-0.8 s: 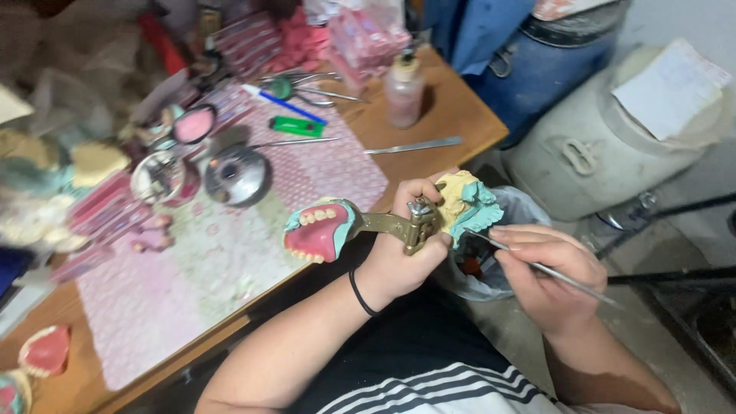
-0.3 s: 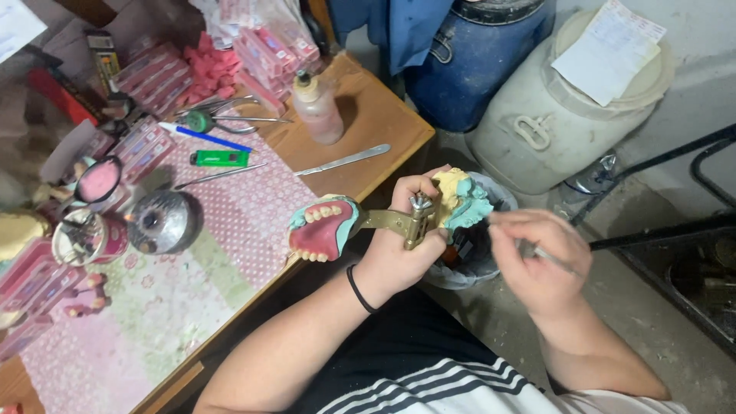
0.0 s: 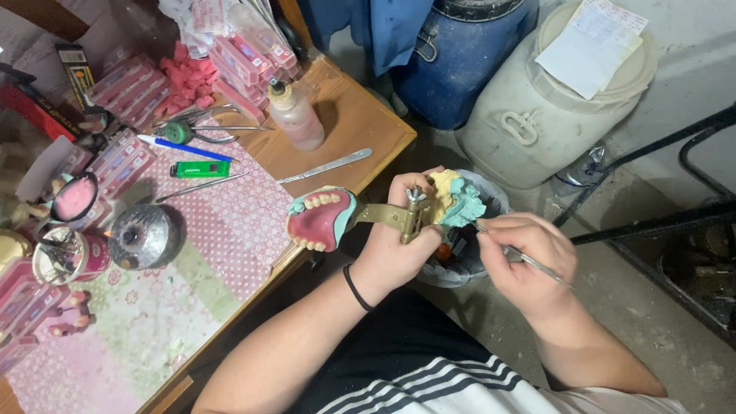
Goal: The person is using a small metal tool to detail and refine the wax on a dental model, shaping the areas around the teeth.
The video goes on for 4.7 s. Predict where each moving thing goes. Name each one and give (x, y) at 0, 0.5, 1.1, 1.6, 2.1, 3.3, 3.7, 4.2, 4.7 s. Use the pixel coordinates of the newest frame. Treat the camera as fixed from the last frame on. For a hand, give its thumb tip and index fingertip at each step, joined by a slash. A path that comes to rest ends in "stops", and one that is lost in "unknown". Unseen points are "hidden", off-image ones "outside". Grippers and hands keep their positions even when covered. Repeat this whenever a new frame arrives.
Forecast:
brass dental articulator with denture model and plaster cast: (396, 216) (404, 214) (401, 217) (396, 221) (388, 218) (381, 216) (294, 264) (67, 391) (42, 413)
thin metal wax carving tool: (527, 258) (538, 251) (547, 254) (567, 241) (569, 245) (570, 236) (529, 210) (295, 223) (240, 217)
left hand: (437, 226)/(431, 193) (442, 228)/(438, 195) (439, 229)/(435, 197) (436, 231)/(430, 200) (432, 230)/(425, 198) (422, 236)/(415, 199) (337, 288)/(332, 252) (117, 395)/(121, 366) (64, 409)/(88, 377)
right hand: (479, 227)/(491, 236) (498, 225)/(503, 235) (496, 229)/(510, 237) (512, 229)/(530, 230) (512, 233)/(530, 234) (529, 207)/(537, 216) (523, 201)/(524, 194) (298, 221)/(279, 220) (246, 212)/(228, 212)

